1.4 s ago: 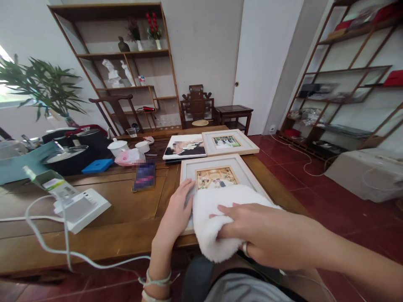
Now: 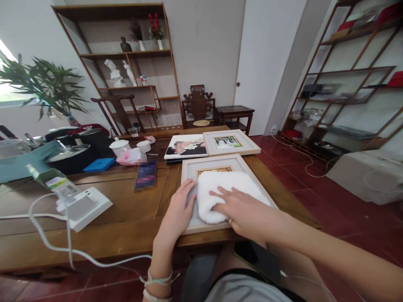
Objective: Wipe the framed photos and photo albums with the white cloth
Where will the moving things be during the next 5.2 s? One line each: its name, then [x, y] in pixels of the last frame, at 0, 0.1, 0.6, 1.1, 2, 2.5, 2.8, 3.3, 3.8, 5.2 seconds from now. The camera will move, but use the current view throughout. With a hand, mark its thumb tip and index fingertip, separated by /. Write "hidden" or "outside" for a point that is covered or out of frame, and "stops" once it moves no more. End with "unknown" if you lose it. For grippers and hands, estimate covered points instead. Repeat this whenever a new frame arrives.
white cloth: [227, 191] [225, 178] [219, 170] [230, 203] [217, 190] [238, 140] [232, 154] [251, 186] [244, 165] [235, 157]
right hand: [233, 216]/[211, 210] [231, 201]/[210, 194] [224, 188]/[207, 185] [248, 234]/[221, 232] [226, 212]/[207, 217] [261, 155]/[240, 152] [238, 169]/[225, 165] [260, 209]/[248, 212] [240, 178]/[229, 172] [237, 173]/[223, 169]

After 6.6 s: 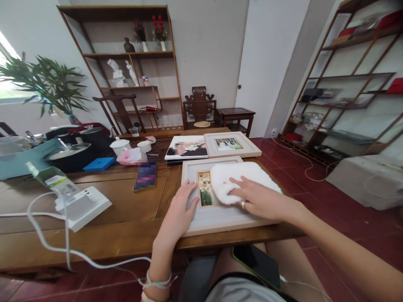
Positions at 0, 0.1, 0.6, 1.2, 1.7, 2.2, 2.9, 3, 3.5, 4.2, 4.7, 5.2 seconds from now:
white cloth: [239, 180] [245, 192] [237, 169] [243, 192] [233, 175] [235, 185] [229, 161] [228, 160] [239, 208] [225, 158] [233, 211] [226, 159]
right hand: [245, 201]/[228, 200] [255, 218]/[237, 218] [238, 186]/[223, 181] [252, 219]/[234, 218] [240, 194]/[223, 189] [242, 208]/[226, 205] [234, 179]/[220, 172] [231, 176]/[216, 170] [255, 236]/[234, 242] [229, 175]/[213, 169] [259, 246]/[226, 245] [234, 177]/[214, 171]

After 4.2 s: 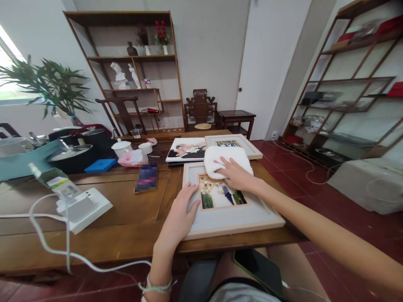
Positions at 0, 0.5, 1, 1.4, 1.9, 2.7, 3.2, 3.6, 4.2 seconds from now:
white cloth: [227, 160] [235, 214] [227, 162] [226, 191] [230, 182] [228, 201] [224, 171] [220, 196] [262, 185]
left hand: [197, 200]/[198, 187] [196, 199]/[198, 187] [197, 199]/[198, 187] [196, 199]/[199, 187] [196, 199]/[199, 186] [191, 196]/[195, 182] [191, 195]/[195, 182] [188, 194]/[193, 182] [193, 194]/[186, 188]
right hand: [230, 178]/[214, 171] [261, 251]/[228, 249] [235, 180]/[216, 173] [241, 213]/[217, 214] [248, 210]/[222, 207] [248, 226]/[221, 228] [233, 191]/[210, 183] [237, 219]/[210, 222] [284, 212]/[271, 218]

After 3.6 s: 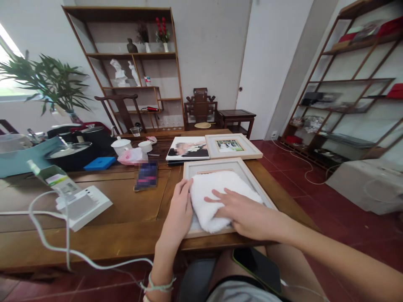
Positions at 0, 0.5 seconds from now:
white cloth: [220, 195] [262, 184]
left hand: [189, 193]/[194, 180] [193, 193]/[187, 187]
right hand: [237, 218]/[210, 221] [284, 211]/[271, 217]

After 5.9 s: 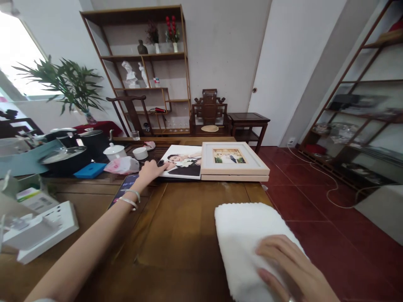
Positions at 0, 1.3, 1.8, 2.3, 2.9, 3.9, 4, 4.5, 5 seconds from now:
white cloth: [255, 247] [258, 257] [258, 257] [273, 235] [248, 231] [230, 200] stops
white photo album with bride and groom portrait: [181, 161] hidden [149, 235] [160, 256] [197, 231] [198, 219] stops

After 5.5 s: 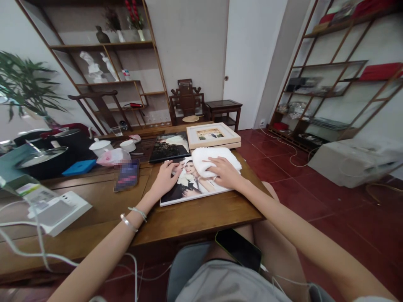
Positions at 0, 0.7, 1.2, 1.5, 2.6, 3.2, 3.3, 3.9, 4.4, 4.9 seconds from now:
white cloth: [215, 161] [216, 161] [216, 162] [214, 180] [220, 167] [218, 176] [216, 186] [209, 158] [207, 194] [209, 158]
right hand: [215, 177]/[204, 173] [216, 176]/[205, 172] [216, 182]/[205, 178] [215, 203]/[203, 199] [220, 184]/[209, 180] [217, 197]/[204, 193] [217, 210]/[202, 207] [203, 170]/[194, 168] [205, 219]/[191, 214] [199, 173]/[196, 169]

